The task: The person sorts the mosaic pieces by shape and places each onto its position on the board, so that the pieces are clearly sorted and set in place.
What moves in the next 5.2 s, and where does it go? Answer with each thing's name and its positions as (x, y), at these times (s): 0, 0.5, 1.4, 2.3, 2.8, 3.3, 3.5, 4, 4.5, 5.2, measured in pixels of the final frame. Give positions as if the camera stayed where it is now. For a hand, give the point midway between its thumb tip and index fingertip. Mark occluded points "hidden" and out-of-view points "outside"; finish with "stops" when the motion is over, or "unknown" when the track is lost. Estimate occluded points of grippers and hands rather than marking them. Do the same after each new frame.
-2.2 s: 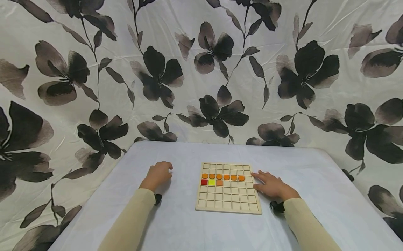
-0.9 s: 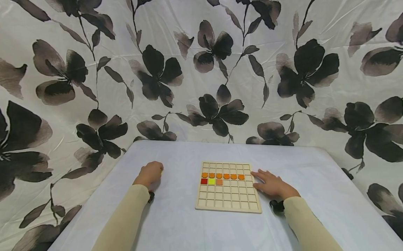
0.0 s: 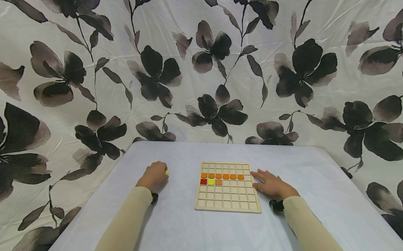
yellow square tile: (167, 172) (174, 172) (191, 174) (204, 176) (212, 177) (220, 179) (222, 180) (225, 182) stops
left hand: (161, 174) (170, 172) (186, 175) (198, 175) (206, 176) (214, 178) (217, 179) (220, 180) stops

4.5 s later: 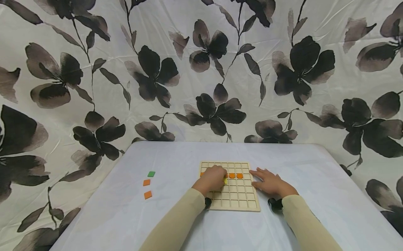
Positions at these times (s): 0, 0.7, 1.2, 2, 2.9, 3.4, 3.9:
left hand: (218, 178) (219, 180) (219, 180) (211, 178) (191, 178) (179, 181) (165, 184)

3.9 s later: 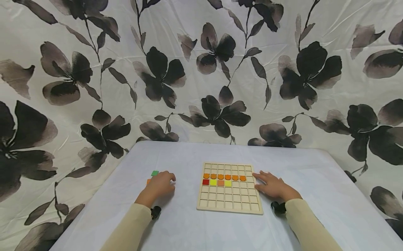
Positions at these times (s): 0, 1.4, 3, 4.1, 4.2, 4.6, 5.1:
orange square tile: hidden hidden (159, 188) (184, 183) (186, 183) (195, 180) (206, 181)
left hand: (168, 184) (153, 189) (154, 189) (179, 183) (182, 183) (191, 182) (201, 180)

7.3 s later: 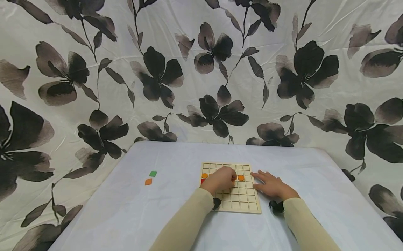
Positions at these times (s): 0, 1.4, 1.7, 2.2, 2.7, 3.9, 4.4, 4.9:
left hand: (227, 182) (230, 184) (230, 184) (225, 179) (217, 176) (187, 178) (173, 179) (161, 179)

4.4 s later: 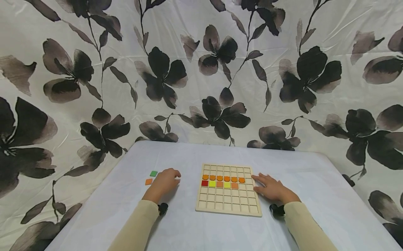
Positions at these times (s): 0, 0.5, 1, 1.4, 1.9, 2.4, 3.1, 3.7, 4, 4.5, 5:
orange square tile: (149, 182) hidden hidden hidden hidden hidden (159, 180) (168, 179) (174, 178) (184, 178) (195, 178)
left hand: (174, 179) (162, 179) (152, 179) (151, 179) (147, 182) (146, 181) (153, 181) (163, 179) (170, 178) (180, 177) (190, 177)

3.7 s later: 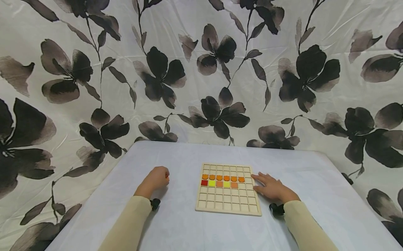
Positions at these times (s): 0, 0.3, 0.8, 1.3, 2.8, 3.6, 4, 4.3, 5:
orange square tile: (167, 178) (174, 178) (184, 178) (195, 178) (221, 181) (235, 185) (239, 186) (242, 186) (244, 186)
left hand: (163, 179) (169, 178) (179, 177) (189, 176) (216, 181) (229, 185) (234, 185) stops

